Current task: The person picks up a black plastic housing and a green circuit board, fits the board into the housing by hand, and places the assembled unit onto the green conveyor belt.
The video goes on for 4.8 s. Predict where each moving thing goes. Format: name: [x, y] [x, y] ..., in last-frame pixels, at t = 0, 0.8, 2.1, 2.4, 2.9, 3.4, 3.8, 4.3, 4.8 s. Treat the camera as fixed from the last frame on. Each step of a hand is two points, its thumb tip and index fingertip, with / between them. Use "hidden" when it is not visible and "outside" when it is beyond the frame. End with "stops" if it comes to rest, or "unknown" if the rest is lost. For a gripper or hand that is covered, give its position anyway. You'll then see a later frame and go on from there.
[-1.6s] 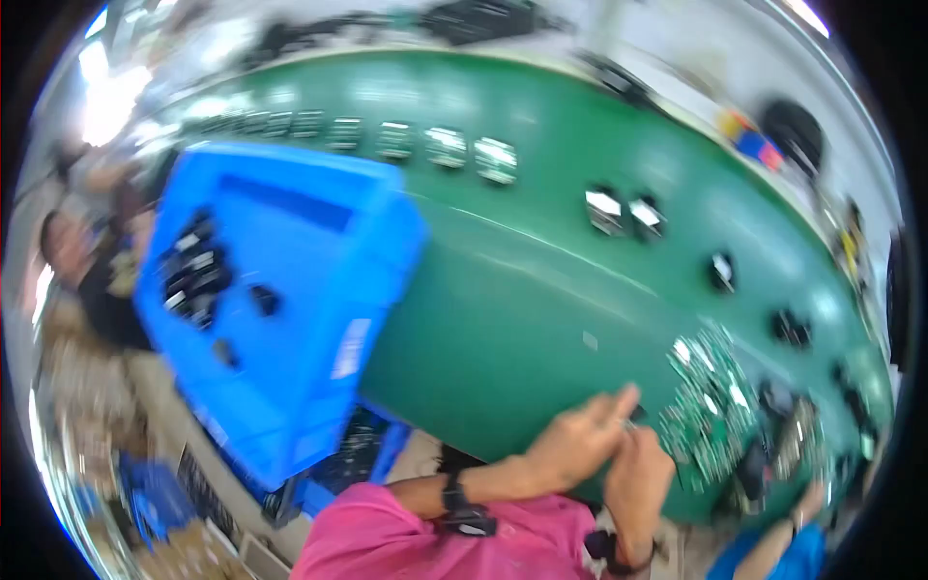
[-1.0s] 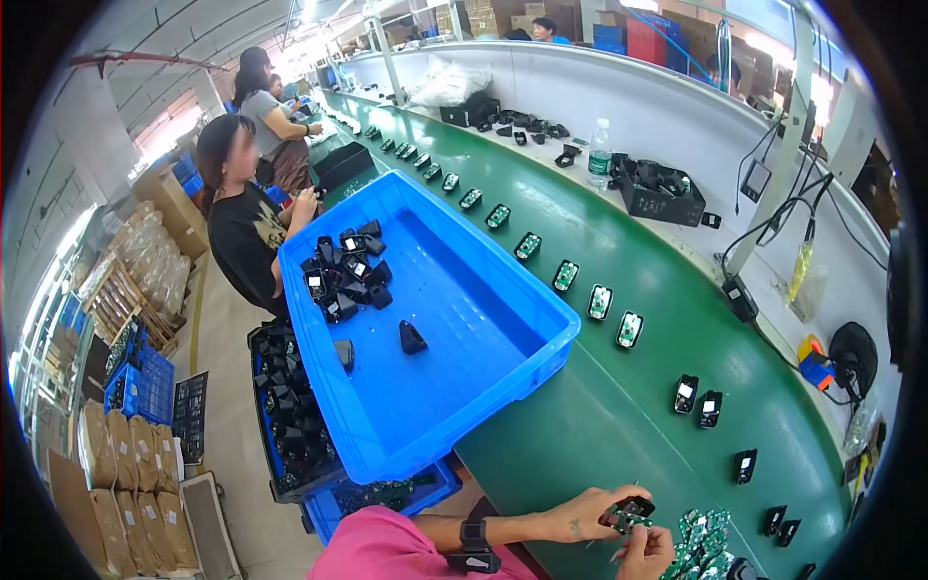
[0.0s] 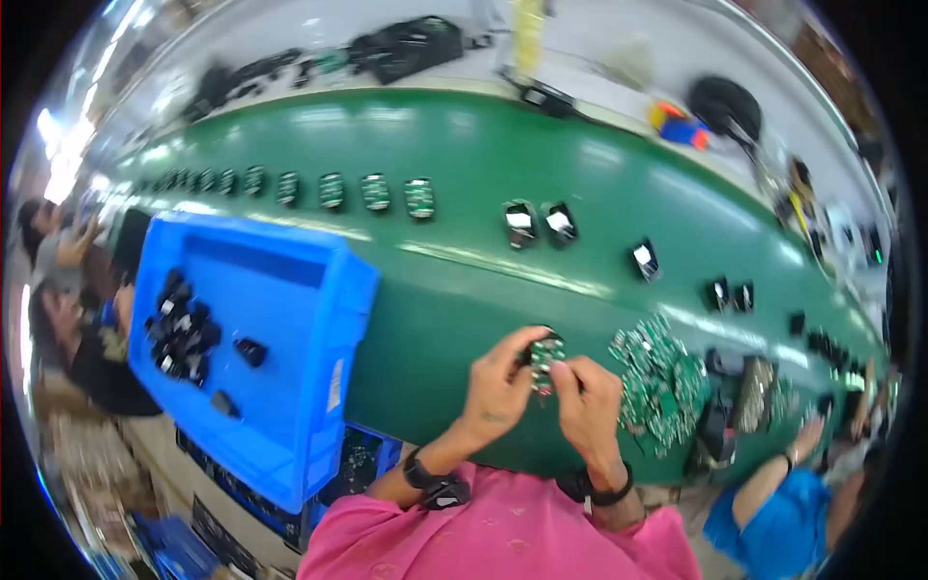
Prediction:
black plastic housing: [544, 355] [546, 362] [477, 213] [461, 206] stops
green circuit board: [545, 362] [545, 365] [477, 210] [462, 205] stops
black plastic housing: [519, 223] [519, 223] [519, 223] [519, 223] [555, 292] [579, 372] [577, 361] [582, 367] [579, 376]
left hand: [527, 365]/[538, 330] [536, 349]/[541, 333] [467, 204]/[465, 201] [472, 220]/[459, 184] [524, 315]/[523, 269] [541, 411]/[561, 380] [558, 397]/[562, 388] [580, 392]/[579, 384] [576, 396]/[585, 364]
right hand: [557, 367]/[560, 379] [558, 366]/[563, 326] [523, 395]/[529, 368] [588, 380]/[593, 368] [559, 372]/[565, 373] [552, 400]/[556, 407] [635, 374]/[653, 357] [591, 401]/[607, 375] [581, 407]/[595, 375]

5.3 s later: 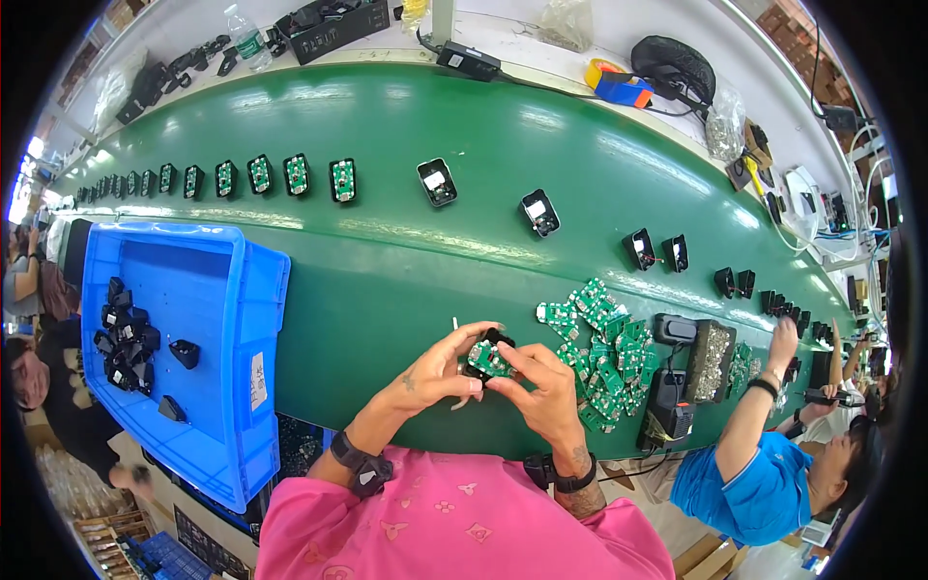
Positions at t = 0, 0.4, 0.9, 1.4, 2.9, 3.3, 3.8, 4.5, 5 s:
black plastic housing: [490, 355] [499, 352] [505, 353] [507, 320] [484, 326] [478, 332] [470, 342] [457, 333] [479, 328]
green circuit board: [489, 360] [487, 351] [491, 353] [493, 334] [487, 340] [486, 346] [482, 348] [471, 341] [506, 325]
left hand: [486, 384]/[497, 329] [490, 367]/[495, 320] [495, 370]/[498, 321] [485, 344]/[486, 293] [479, 344]/[475, 310] [481, 353]/[472, 321] [480, 357]/[475, 330] [473, 351]/[463, 321] [491, 345]/[495, 294]
right hand: [492, 386]/[499, 350] [505, 365]/[507, 344] [508, 359]/[506, 351] [503, 349]/[506, 349] [497, 352]/[495, 362] [494, 355]/[496, 362] [493, 362]/[494, 362] [482, 353]/[486, 353] [529, 323]/[528, 330]

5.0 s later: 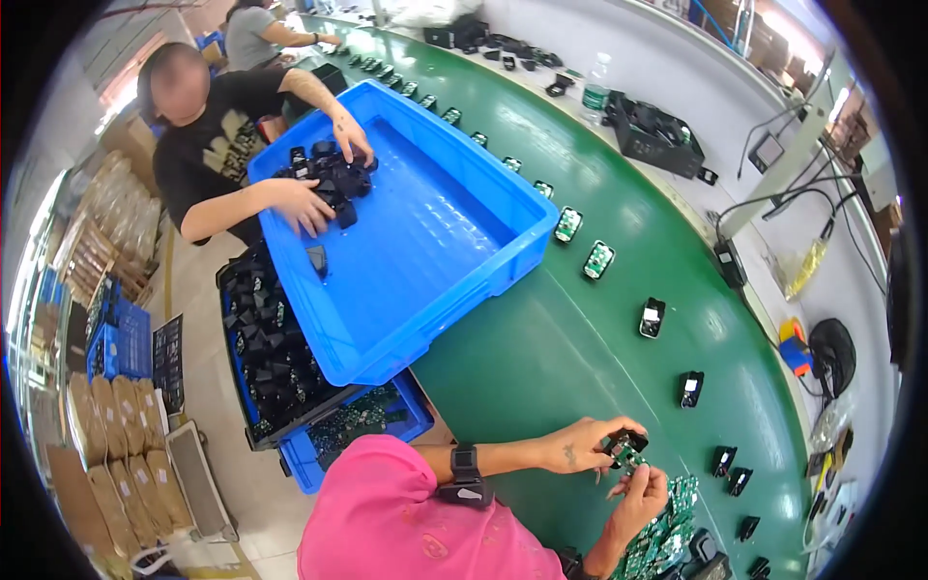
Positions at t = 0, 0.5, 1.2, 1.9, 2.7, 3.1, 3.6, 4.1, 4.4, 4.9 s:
black plastic housing: [625, 444] [630, 460] [631, 457] [629, 459] [683, 424] [751, 399] [757, 403] [753, 398] [684, 341] [691, 364]
green circuit board: [628, 455] [628, 469] [633, 459] [630, 459] [683, 424] [751, 401] [757, 404] [753, 398] [685, 340] [692, 363]
black plastic housing: [692, 389] [692, 389] [692, 389] [692, 389] [692, 389] hidden hidden hidden [684, 372] [692, 421]
left hand: [611, 461]/[643, 429] [623, 459]/[651, 441] [606, 466]/[642, 441] [623, 447]/[629, 439] [670, 411]/[681, 402] [730, 387]/[742, 372] [734, 394]/[743, 379] [735, 382]/[744, 373] [678, 323]/[680, 317] [692, 432]/[701, 410]
right hand: [641, 466]/[635, 470] [638, 465]/[629, 485] [630, 466]/[625, 480] [622, 465]/[642, 446] [668, 431]/[690, 409] [730, 406]/[753, 380] [735, 421]/[758, 390] [729, 400]/[752, 379] [689, 385]/[714, 379] [670, 447]/[691, 431]

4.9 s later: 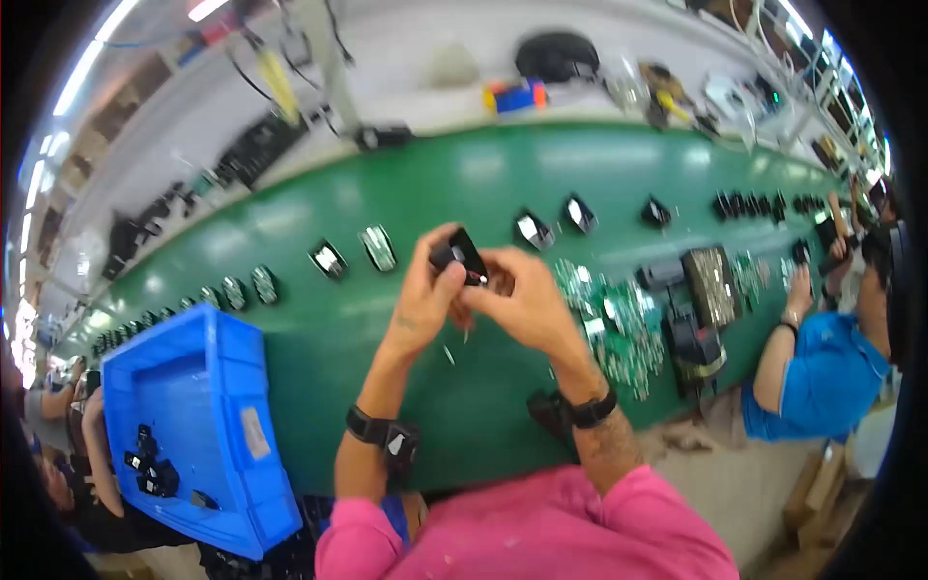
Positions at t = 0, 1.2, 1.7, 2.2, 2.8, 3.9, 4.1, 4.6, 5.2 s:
black plastic housing: [460, 258] [476, 407] [498, 395] [488, 393] [494, 382] [485, 366] [488, 368] [468, 362] [480, 364]
green circuit board: hidden [565, 391] [493, 402] [489, 396] [484, 381] [483, 384] [485, 387] [475, 373] [481, 379]
left hand: [459, 266]/[457, 242] [480, 409]/[468, 379] [490, 406]/[507, 394] [498, 403]/[466, 346] [480, 389]/[474, 346] [482, 382]/[461, 339] [489, 385]/[471, 342] [468, 375]/[446, 336] [478, 378]/[457, 337]
right hand: [465, 299]/[470, 263] [571, 402]/[575, 379] [510, 392]/[496, 383] [503, 391]/[509, 379] [493, 385]/[485, 378] [500, 396]/[502, 393] [504, 398]/[507, 396] [491, 387]/[492, 384] [497, 394]/[500, 390]

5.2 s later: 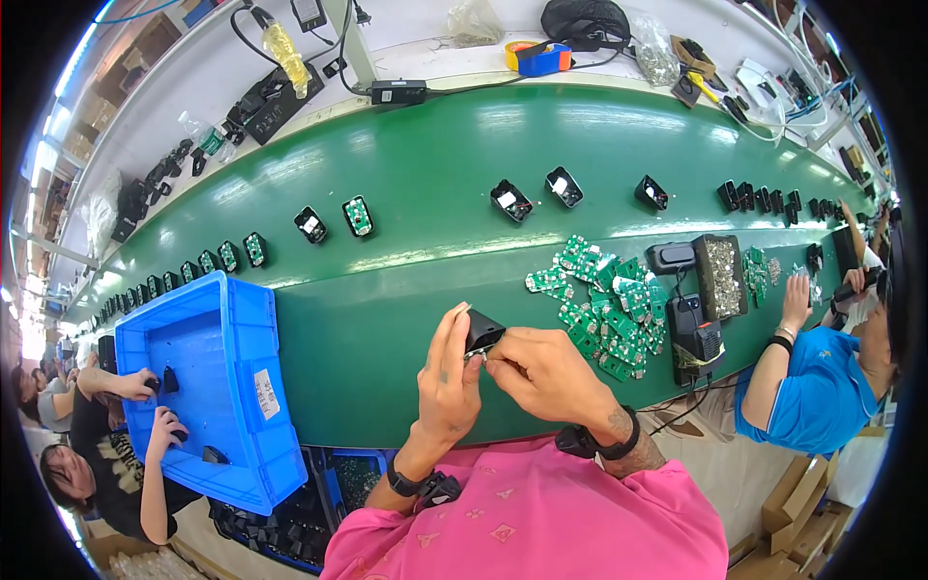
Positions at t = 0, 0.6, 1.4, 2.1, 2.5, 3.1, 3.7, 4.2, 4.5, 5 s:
left hand: [477, 352]/[458, 310] [476, 353]/[460, 313] [474, 354]/[452, 313] [480, 361]/[464, 311] [483, 369]/[479, 327] [469, 352]/[476, 316] [462, 356]/[462, 315] [462, 341]/[456, 322] [462, 337]/[459, 317] [465, 337]/[464, 312]
right hand: [495, 368]/[498, 363] [495, 364]/[501, 363] [489, 360]/[495, 360] [487, 347]/[496, 352] [489, 350]/[489, 356] [482, 365]/[495, 371] [489, 351]/[496, 370] [487, 346]/[488, 336] [484, 341]/[477, 308] [482, 339]/[475, 312]

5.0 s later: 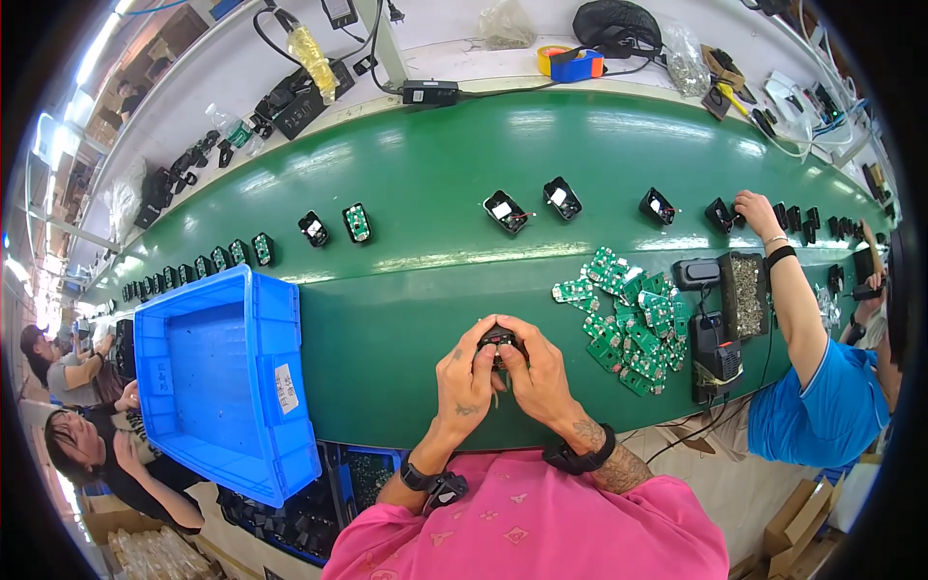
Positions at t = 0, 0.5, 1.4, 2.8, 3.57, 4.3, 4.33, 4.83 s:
black plastic housing: [500, 347] [464, 294] [411, 212] stops
green circuit board: [500, 349] [467, 294] [411, 211] stops
black plastic housing: [505, 212] [505, 212] [536, 272] [517, 325] [528, 346] [526, 361] [526, 361] [514, 341]
green circuit board: hidden hidden hidden [535, 335] [524, 360] [518, 356] stops
left hand: [490, 345]/[491, 319] [453, 289]/[456, 267] [537, 289]/[523, 234] [522, 348]/[524, 348] [535, 381]/[521, 322] [524, 367]/[528, 329] [523, 367]/[527, 329] [504, 364]/[501, 319]
right hand: [507, 348]/[502, 320] [520, 336]/[520, 308] [548, 314]/[555, 289] [534, 354]/[537, 320] [528, 373]/[533, 346] [534, 360]/[528, 352] [534, 360]/[527, 352] [526, 368]/[528, 370]

